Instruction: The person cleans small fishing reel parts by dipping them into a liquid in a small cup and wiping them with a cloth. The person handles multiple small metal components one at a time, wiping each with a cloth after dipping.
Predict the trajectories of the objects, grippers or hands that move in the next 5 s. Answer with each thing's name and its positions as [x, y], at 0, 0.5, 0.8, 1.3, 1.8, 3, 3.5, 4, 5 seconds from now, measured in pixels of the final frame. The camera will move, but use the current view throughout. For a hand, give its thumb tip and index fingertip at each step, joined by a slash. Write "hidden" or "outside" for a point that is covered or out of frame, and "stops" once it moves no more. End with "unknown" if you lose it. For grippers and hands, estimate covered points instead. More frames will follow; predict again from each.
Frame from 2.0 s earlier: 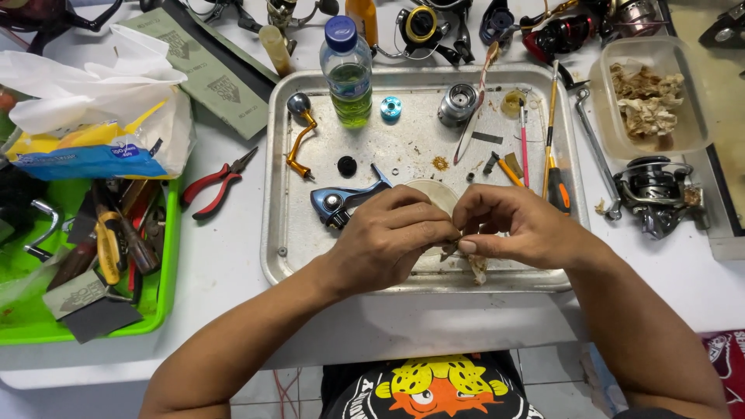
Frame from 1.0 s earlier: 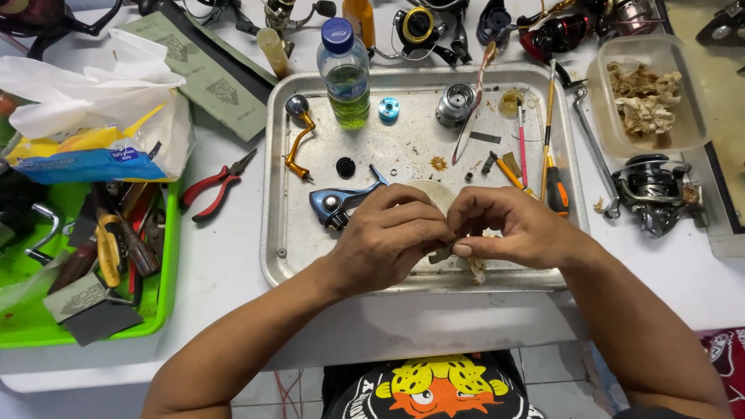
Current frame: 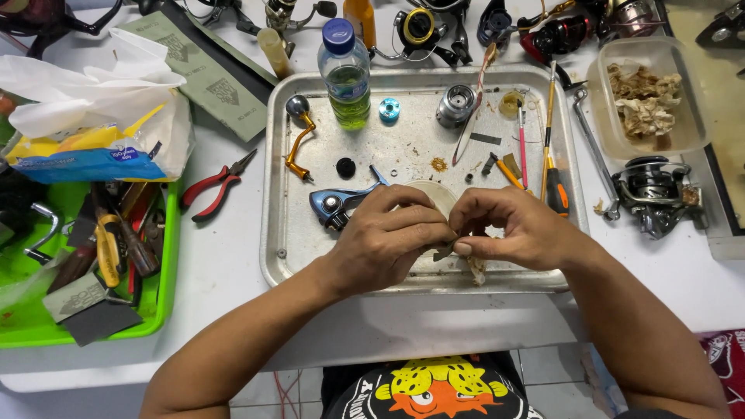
small brass pinion shaft: hidden hidden hidden hidden [448, 246] [434, 213] [440, 221] [430, 224] [446, 214]
crumpled stained wiping cloth: [476, 270] [476, 270] [476, 270] [476, 270] [476, 270] [476, 255] [489, 218] [450, 229] [470, 214]
left hand: [444, 236]/[453, 237] [446, 241]/[455, 237] [446, 240]/[457, 239] [448, 241]/[454, 241] [446, 238]/[451, 238] [430, 218]/[438, 205] [440, 227]/[444, 209] [435, 230]/[429, 213] [436, 223]/[436, 219]
right hand: [455, 247]/[453, 235] [453, 250]/[452, 238] [454, 251]/[453, 238] [454, 252]/[453, 239] [458, 242]/[456, 238] [481, 265]/[475, 241] [498, 224]/[486, 197] [455, 226]/[439, 209] [466, 217]/[460, 195]

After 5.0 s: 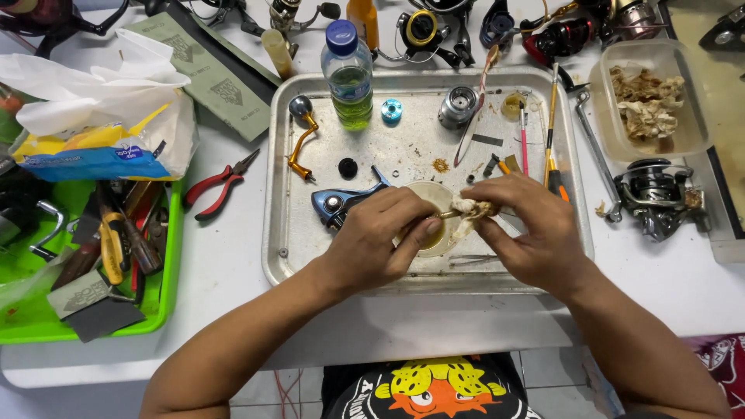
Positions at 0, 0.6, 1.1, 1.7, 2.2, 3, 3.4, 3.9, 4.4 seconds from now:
small brass pinion shaft: [448, 214] [450, 232] [451, 247] [469, 241] [460, 217] [446, 236] [456, 223] [468, 206] [486, 203]
crumpled stained wiping cloth: [471, 214] [464, 261] [470, 263] [462, 229] [449, 227] [444, 253] [442, 249] [433, 219] [397, 201]
left hand: [438, 223]/[438, 219] [452, 248]/[454, 242] [450, 254]/[454, 248] [448, 239]/[456, 231] [448, 239]/[448, 214] [441, 236]/[445, 235] [438, 234]/[440, 234] [421, 201]/[425, 188] [393, 194]/[395, 182]
right hand: [468, 217]/[462, 196] [460, 244]/[445, 244] [466, 251]/[451, 247] [452, 236]/[462, 214] [467, 219]/[465, 217] [448, 236]/[442, 240] [446, 238]/[438, 238] [488, 206]/[474, 214] [495, 210]/[491, 194]

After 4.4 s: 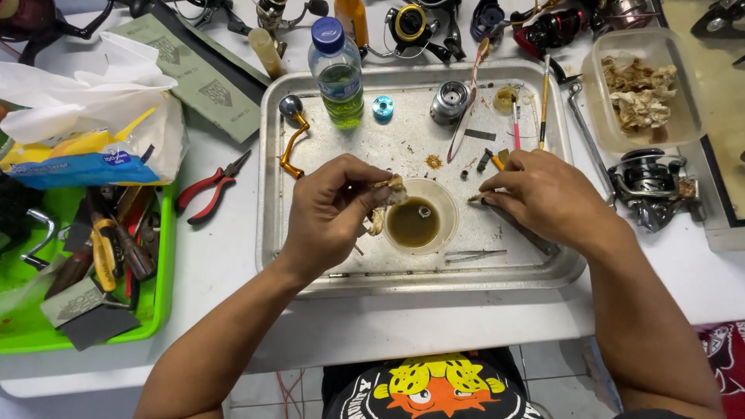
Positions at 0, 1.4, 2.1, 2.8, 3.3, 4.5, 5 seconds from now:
crumpled stained wiping cloth: [387, 200] [498, 237] [491, 242] [480, 249] stops
small teal and silver bearing: hidden hidden hidden [413, 217] [407, 210] [413, 201] [441, 171]
left hand: [384, 192]/[386, 180] [419, 272]/[408, 174] [417, 264]/[407, 179] [415, 261]/[396, 166] [417, 260]/[394, 167] [358, 190]/[348, 163] [404, 265]/[389, 176]
right hand: [490, 204]/[485, 188] [495, 249]/[488, 218] [420, 210]/[428, 204] [417, 232]/[414, 205] [402, 217]/[417, 205] [417, 219]/[427, 197] [446, 188]/[454, 167]

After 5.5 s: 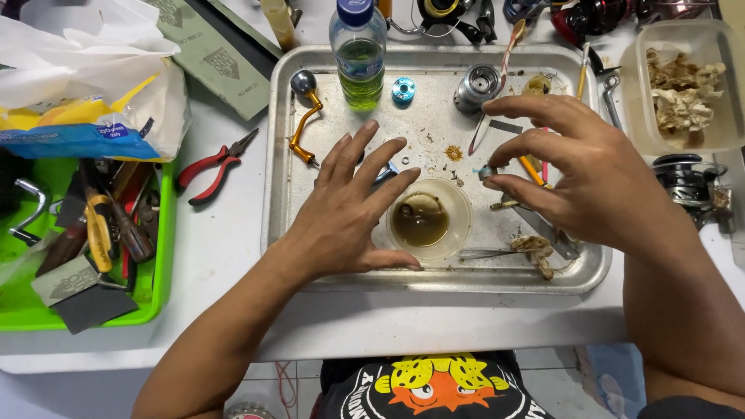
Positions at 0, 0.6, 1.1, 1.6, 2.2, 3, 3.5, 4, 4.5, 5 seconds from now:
small teal and silver bearing: [485, 172] [438, 214] [433, 225] [421, 210] [422, 215] [417, 212] [417, 207] [422, 206] [428, 208] [416, 198]
left hand: [420, 270]/[416, 169] [438, 242]/[425, 195] [430, 229]/[427, 208] [431, 235]/[427, 198] [420, 229]/[426, 204] [418, 220]/[411, 200] [421, 223]/[417, 199] [421, 220]/[421, 201] [424, 222]/[422, 199] [413, 203]/[409, 187]
right hand: [487, 185]/[496, 168] [448, 219]/[446, 211] [444, 220]/[431, 216] [425, 222]/[432, 205] [424, 227]/[426, 213] [434, 231]/[417, 214] [431, 218]/[430, 213] [436, 219]/[434, 197] [434, 216]/[437, 196] [498, 202]/[499, 174]

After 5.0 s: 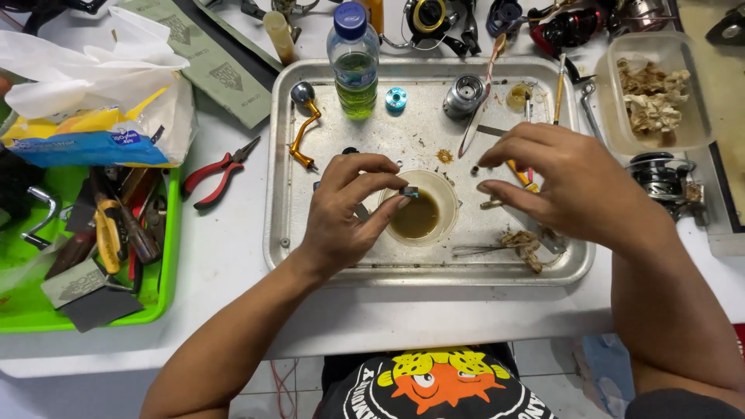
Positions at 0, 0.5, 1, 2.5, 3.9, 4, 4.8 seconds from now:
small dark sandpaper piece: hidden [503, 195] [503, 195] [416, 212] [416, 210] [406, 210] [404, 212]
small teal and silver bearing: [409, 192] [416, 194] [420, 205] hidden [416, 219] stops
left hand: [406, 197]/[401, 182] [411, 200]/[410, 183] [414, 208]/[410, 195] [413, 217]/[416, 207] stops
right hand: [484, 195]/[485, 170] [526, 258]/[532, 253] [511, 206]/[524, 188] [428, 220]/[424, 210] [422, 212]/[414, 199] [418, 211]/[412, 197] [417, 212]/[409, 194]

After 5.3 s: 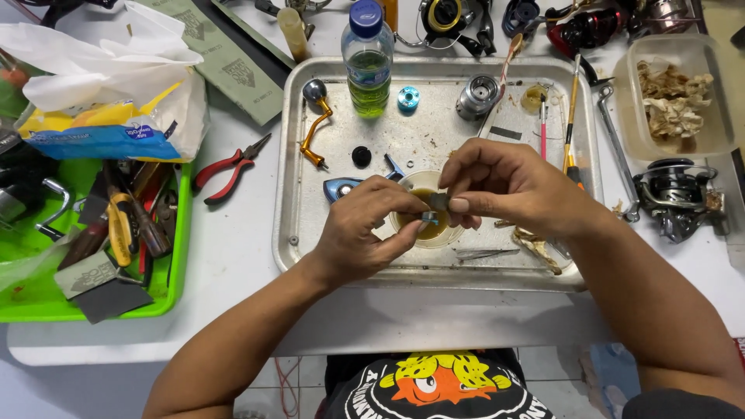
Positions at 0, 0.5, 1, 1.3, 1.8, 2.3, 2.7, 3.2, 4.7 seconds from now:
small dark sandpaper piece: [439, 203] [423, 217] [416, 217] [412, 220] [422, 219] [412, 220] [418, 217] [412, 216] [438, 200]
right hand: [451, 207]/[441, 189] [434, 222]/[422, 204] [432, 221]/[418, 196] [430, 222]/[417, 196] [433, 222]/[417, 194] [429, 221]/[408, 184] [432, 222]/[408, 184] [430, 217]/[410, 179] [445, 205]/[428, 185]

